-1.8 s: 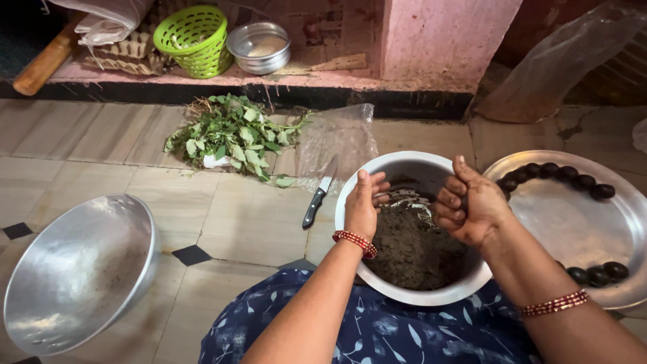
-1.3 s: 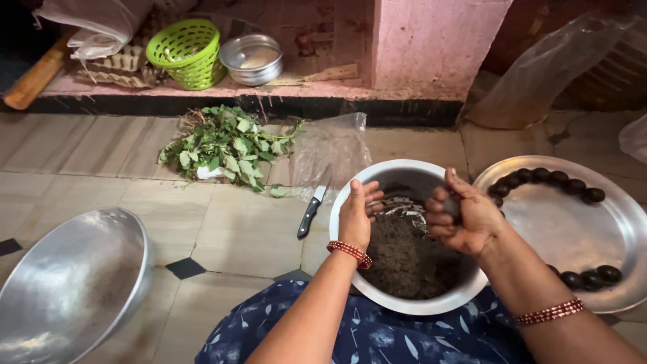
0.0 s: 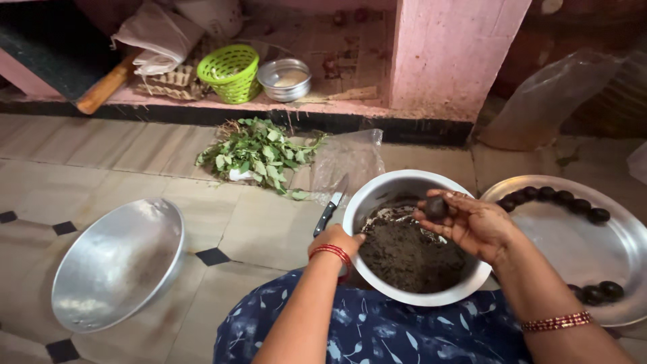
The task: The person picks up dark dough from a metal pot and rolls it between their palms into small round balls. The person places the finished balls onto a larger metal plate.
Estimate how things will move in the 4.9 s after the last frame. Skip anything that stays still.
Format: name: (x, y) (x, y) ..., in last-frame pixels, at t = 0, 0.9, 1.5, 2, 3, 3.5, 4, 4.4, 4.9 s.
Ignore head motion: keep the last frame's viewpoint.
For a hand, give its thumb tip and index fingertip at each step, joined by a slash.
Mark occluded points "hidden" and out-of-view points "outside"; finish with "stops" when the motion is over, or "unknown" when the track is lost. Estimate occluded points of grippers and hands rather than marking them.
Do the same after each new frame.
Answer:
dark dough ball: (436, 208) (445, 227) (429, 225) (461, 216) (423, 215) (446, 221) (457, 214) (458, 204) (443, 206)
left hand: (362, 237)/(345, 235) (380, 212)/(358, 186) (381, 229)/(368, 206) (380, 218)/(371, 201) (395, 225)/(389, 206) stops
right hand: (453, 191)/(430, 195) (448, 206)/(446, 214) (415, 217)/(417, 212) (463, 173)/(463, 205) (442, 192)/(424, 199) (443, 182)/(438, 211) (457, 171)/(461, 209) (463, 176)/(444, 196) (456, 181)/(435, 193)

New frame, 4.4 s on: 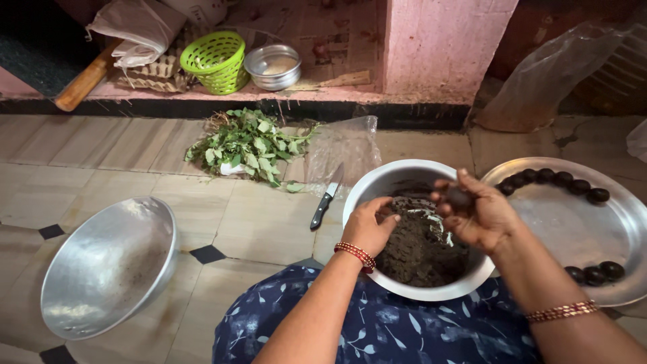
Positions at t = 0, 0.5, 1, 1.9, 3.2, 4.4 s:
dark dough ball: (458, 197) (443, 199) (447, 209) (460, 199) (466, 196) (462, 193)
right hand: (463, 169)/(444, 189) (456, 174)/(435, 187) (457, 175)/(450, 198) (474, 163)/(456, 188) (471, 156)/(461, 187) (473, 159)/(460, 183)

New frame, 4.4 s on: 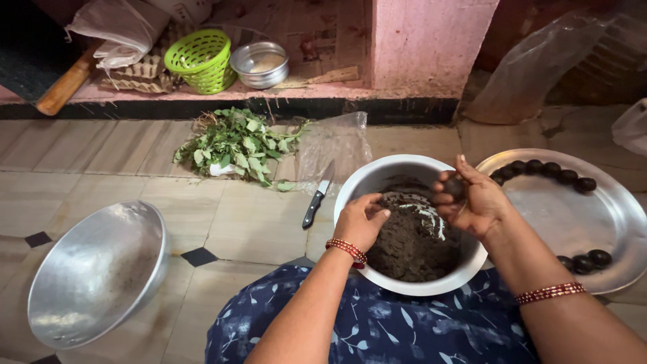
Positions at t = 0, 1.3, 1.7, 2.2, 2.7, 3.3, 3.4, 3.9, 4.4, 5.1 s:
dark dough ball: (454, 187) (462, 190) (460, 179) (435, 188) (460, 197) (460, 196) (437, 193) (453, 197) (446, 195) (392, 236)
left hand: (387, 214)/(380, 196) (389, 214)/(382, 196) (389, 215)/(382, 198) (388, 216)/(382, 199) (389, 217)/(382, 198) (392, 218)/(384, 199) (392, 217)/(385, 200) (392, 218)/(386, 201) (379, 190)/(375, 179) (359, 185)/(422, 186)
right hand: (464, 153)/(452, 178) (463, 153)/(459, 183) (466, 151)/(444, 174) (449, 165)/(437, 181) (460, 155)/(454, 187) (462, 153)/(455, 188) (455, 167)/(440, 185) (457, 155)/(448, 190) (448, 160)/(437, 188) (396, 195)/(398, 184)

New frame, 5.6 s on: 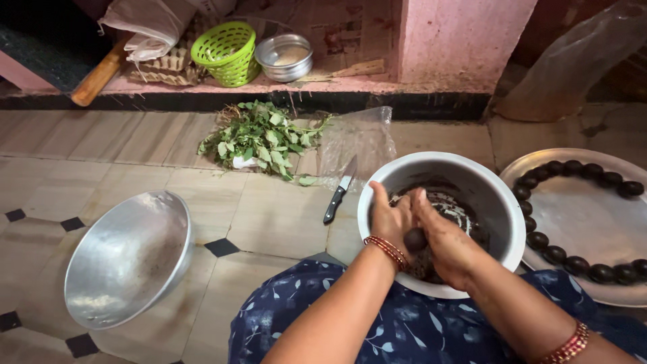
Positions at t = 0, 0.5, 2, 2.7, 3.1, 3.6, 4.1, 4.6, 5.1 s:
dark dough ball: (414, 240) (408, 236) (417, 234) (428, 236) (420, 249) (434, 264) (428, 265) (441, 259) (454, 263)
left hand: (369, 181)/(430, 186) (367, 181)/(428, 184) (379, 182)/(416, 192) (362, 195)/(429, 197) (357, 203)/(407, 198) (356, 204)/(445, 209) (337, 217)/(416, 201) (363, 212)/(443, 207) (374, 216)/(448, 208)
right hand: (425, 195)/(417, 203) (415, 195)/(407, 194) (431, 183)/(419, 189) (435, 187)/(434, 192) (430, 215)/(420, 201) (441, 206)/(425, 219) (432, 219)/(443, 201) (443, 207)/(453, 189) (453, 191)/(457, 183)

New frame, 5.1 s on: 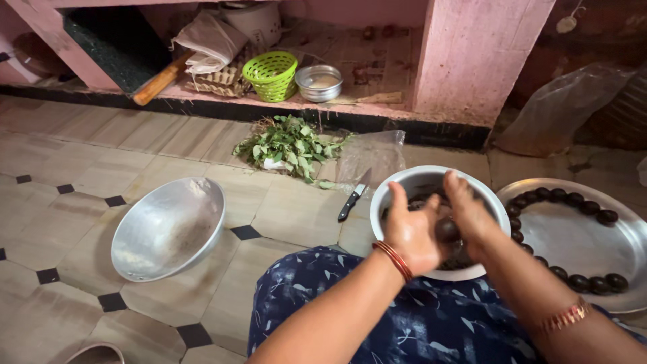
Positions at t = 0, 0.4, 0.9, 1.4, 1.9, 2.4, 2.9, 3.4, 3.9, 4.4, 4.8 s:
dark dough ball: (447, 231) (438, 231) (440, 226) (443, 222) (448, 222) (440, 220) (426, 225) (423, 223) (420, 238) (429, 233) (436, 227)
left hand: (389, 185)/(447, 193) (379, 179)/(443, 185) (378, 183)/(436, 192) (385, 178)/(453, 190) (393, 181)/(462, 191) (397, 181)/(461, 198) (387, 183)/(444, 183) (385, 178)/(411, 172) (373, 186)/(404, 193) (397, 187)/(437, 197) (399, 185)/(433, 197)
right hand: (449, 166)/(455, 175) (447, 180)/(452, 184) (444, 174)/(452, 176) (441, 173)/(444, 169) (444, 165)/(452, 160) (436, 161)/(443, 156) (424, 170)/(426, 166) (436, 168)/(420, 190) (436, 184)/(419, 200) (438, 177)/(420, 187) (449, 172)/(433, 184)

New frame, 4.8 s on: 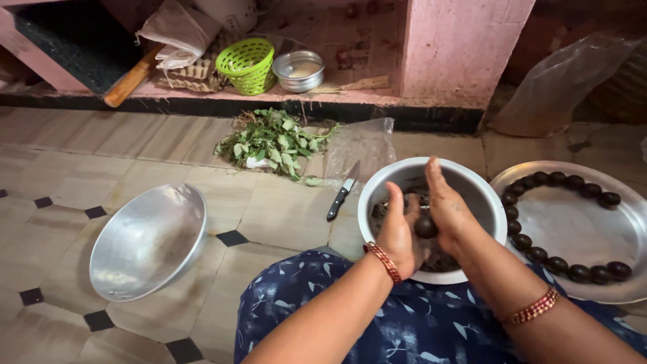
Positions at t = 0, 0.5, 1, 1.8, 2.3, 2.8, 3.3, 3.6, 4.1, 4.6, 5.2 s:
dark dough ball: (426, 227) (417, 232) (408, 232) (425, 231) (422, 232) (418, 233) (409, 236) (429, 227) (422, 230) (414, 232) (411, 241)
left hand: (381, 187)/(421, 193) (380, 186)/(438, 197) (372, 177)/(438, 186) (382, 189)/(442, 201) (382, 192)/(438, 199) (380, 186)/(442, 197) (371, 184)/(434, 195) (374, 188)/(439, 196) (377, 190)/(437, 203) (375, 186)/(441, 196) (358, 186)/(425, 192)
right hand: (436, 168)/(420, 179) (422, 172)/(407, 181) (419, 180)/(403, 196) (427, 170)/(423, 185) (429, 168)/(415, 183) (423, 178)/(421, 179) (418, 189)/(414, 185) (433, 169)/(442, 182) (424, 170)/(415, 182) (420, 180)/(418, 182) (417, 199)/(416, 193)

